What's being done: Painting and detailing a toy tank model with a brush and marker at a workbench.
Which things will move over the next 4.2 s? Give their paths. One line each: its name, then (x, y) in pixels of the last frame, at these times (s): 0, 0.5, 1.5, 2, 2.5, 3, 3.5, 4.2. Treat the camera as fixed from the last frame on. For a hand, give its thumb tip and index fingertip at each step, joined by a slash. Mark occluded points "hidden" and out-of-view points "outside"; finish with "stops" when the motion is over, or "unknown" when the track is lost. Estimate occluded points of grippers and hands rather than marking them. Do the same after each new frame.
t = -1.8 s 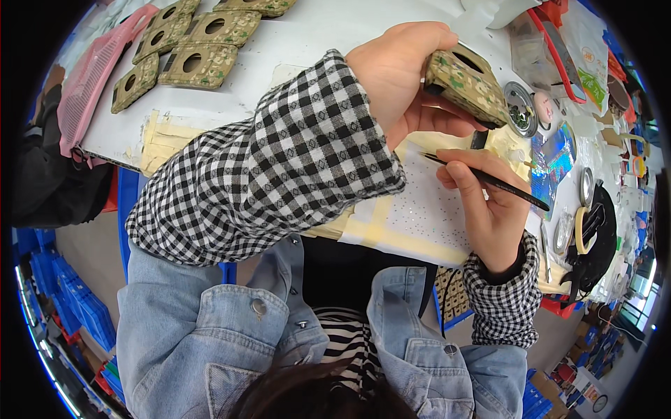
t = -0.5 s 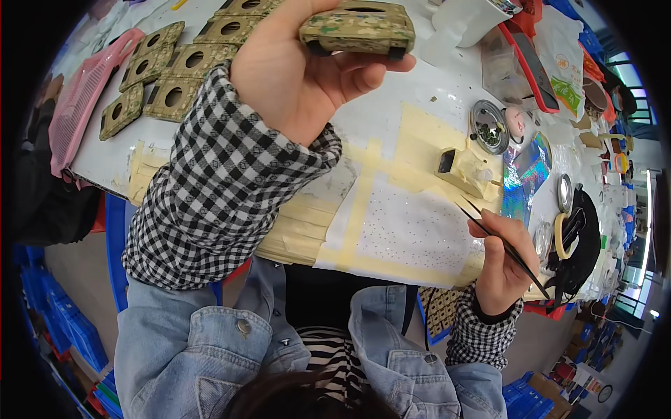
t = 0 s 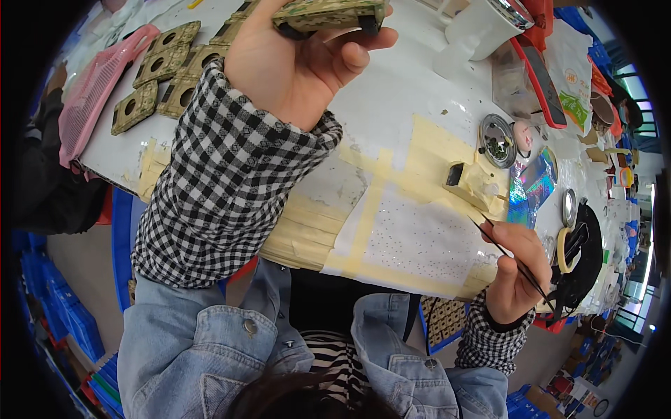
camouflage toy tank hull: (330, 13) (345, 24) (407, 78) (409, 79) stops
black tweezers: (514, 259) (492, 241) (473, 237) (462, 234) (462, 232) (463, 231) (462, 231) (469, 228)
left hand: outside outside (380, 31)/(415, 61) (384, 33)/(420, 65) (384, 30)/(421, 64) unknown
right hand: (496, 259)/(499, 230) (464, 235)/(463, 220) unknown

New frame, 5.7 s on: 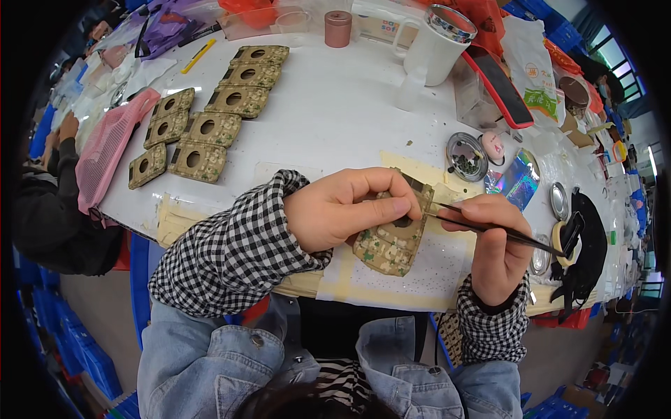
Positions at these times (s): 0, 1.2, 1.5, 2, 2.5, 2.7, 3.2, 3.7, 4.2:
camouflage toy tank hull: (395, 225) (383, 255) (383, 255) (387, 246) (394, 208) (394, 214) stops
black tweezers: (495, 229) (476, 217) (475, 217) (489, 219) (492, 247) (489, 238) (484, 237) stops
left hand: (406, 208)/(411, 220) (402, 251)/(401, 252) (402, 249)/(401, 251) (402, 232)/(407, 236) (400, 187)/(413, 189) (399, 190)/(410, 195) unknown
right hand: (490, 232)/(467, 209) (469, 209)/(439, 226) (469, 208)/(439, 225) (492, 211)/(457, 222) (487, 247)/(450, 228) (489, 239)/(447, 227) (484, 236)/(441, 229) (483, 241)/(442, 229) (483, 244)/(441, 230)

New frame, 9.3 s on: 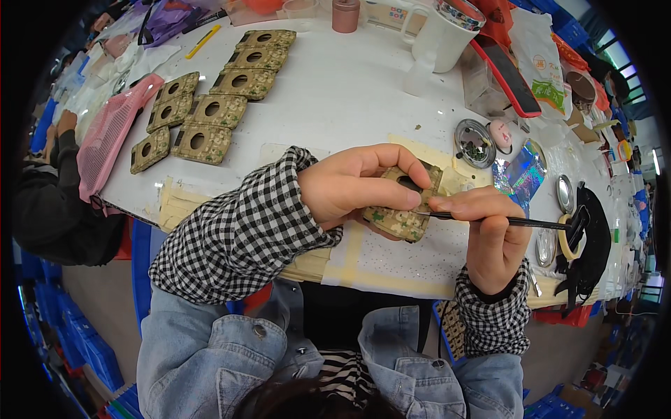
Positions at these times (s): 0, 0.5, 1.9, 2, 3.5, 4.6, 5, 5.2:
camouflage toy tank hull: (405, 201) (405, 200) (405, 201) (405, 201) (404, 202) (400, 189) (388, 143) (404, 116)
black tweezers: hidden (497, 225) (496, 228) (497, 228) hidden (513, 219) (547, 223) (560, 211)
left hand: (411, 200)/(421, 186) (412, 195)/(422, 185) (411, 196)/(421, 185) (410, 196)/(421, 185) (411, 197)/(422, 186) (411, 167)/(420, 172) (390, 132)/(382, 88) (408, 102)/(388, 69)

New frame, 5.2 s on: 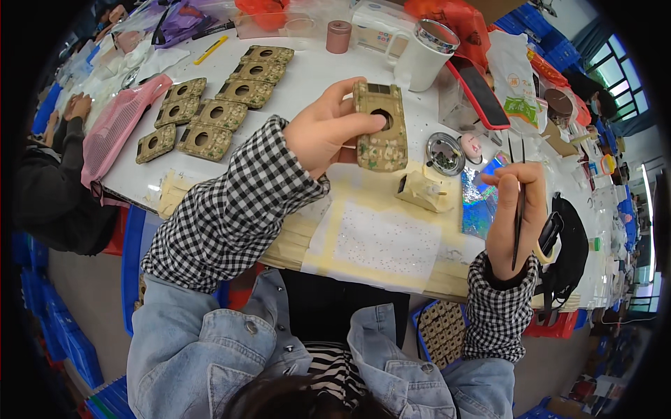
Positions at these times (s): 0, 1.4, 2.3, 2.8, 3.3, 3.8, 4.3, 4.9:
camouflage toy tank hull: (381, 127) (414, 141) (425, 169) (422, 161) (418, 154) (414, 147) (366, 108) (336, 91)
black tweezers: (519, 203) (473, 212) (498, 208) (495, 211) (494, 211) (497, 210) (476, 203) (487, 204)
small needle applicator with yellow grip: hidden (452, 182) (467, 195) (463, 196) (462, 195) (464, 186) (446, 184) hidden
left hand: (383, 114)/(370, 87) (414, 142)/(406, 98) (424, 180)/(428, 116) unknown
right hand: (506, 175)/(499, 177) (450, 201)/(456, 188) (485, 188)/(476, 187) (480, 189)/(472, 188) (479, 189)/(472, 188) (480, 183)/(482, 185) (456, 183)/(462, 170) (475, 178)/(472, 173)

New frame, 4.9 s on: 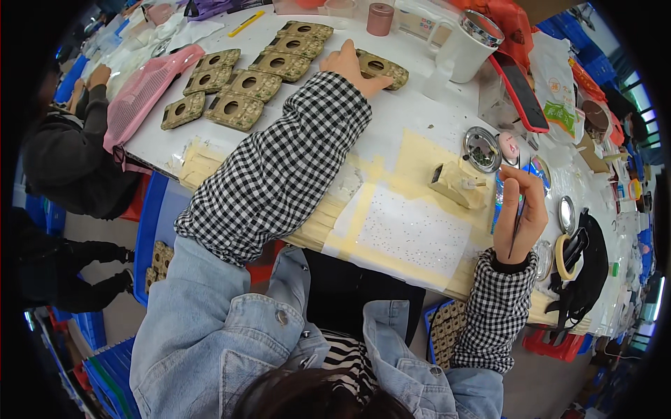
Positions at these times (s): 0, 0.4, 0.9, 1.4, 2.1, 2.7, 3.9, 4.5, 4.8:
black tweezers: (518, 207) (528, 214) (530, 216) (521, 207) (499, 218) (509, 230) (531, 224) stops
camouflage toy tank hull: (235, 110) (233, 110) (233, 132) (458, 97) (460, 152) (452, 141) (454, 162) (453, 162) (451, 153)
left hand: (383, 77)/(345, 42) (243, 118)/(228, 97) (231, 154)/(229, 119) (447, 100)/(449, 78) (451, 131)/(460, 115) (444, 118)/(457, 112) (453, 150)/(454, 122) (453, 149)/(455, 124) unknown
right hand: (510, 179)/(508, 174) (528, 195)/(517, 182) (525, 192)/(517, 187) (515, 181)/(507, 177) (467, 199)/(488, 178) (487, 208)/(498, 192) (529, 194)/(520, 187) (519, 190)/(513, 185) (520, 190)/(513, 185)

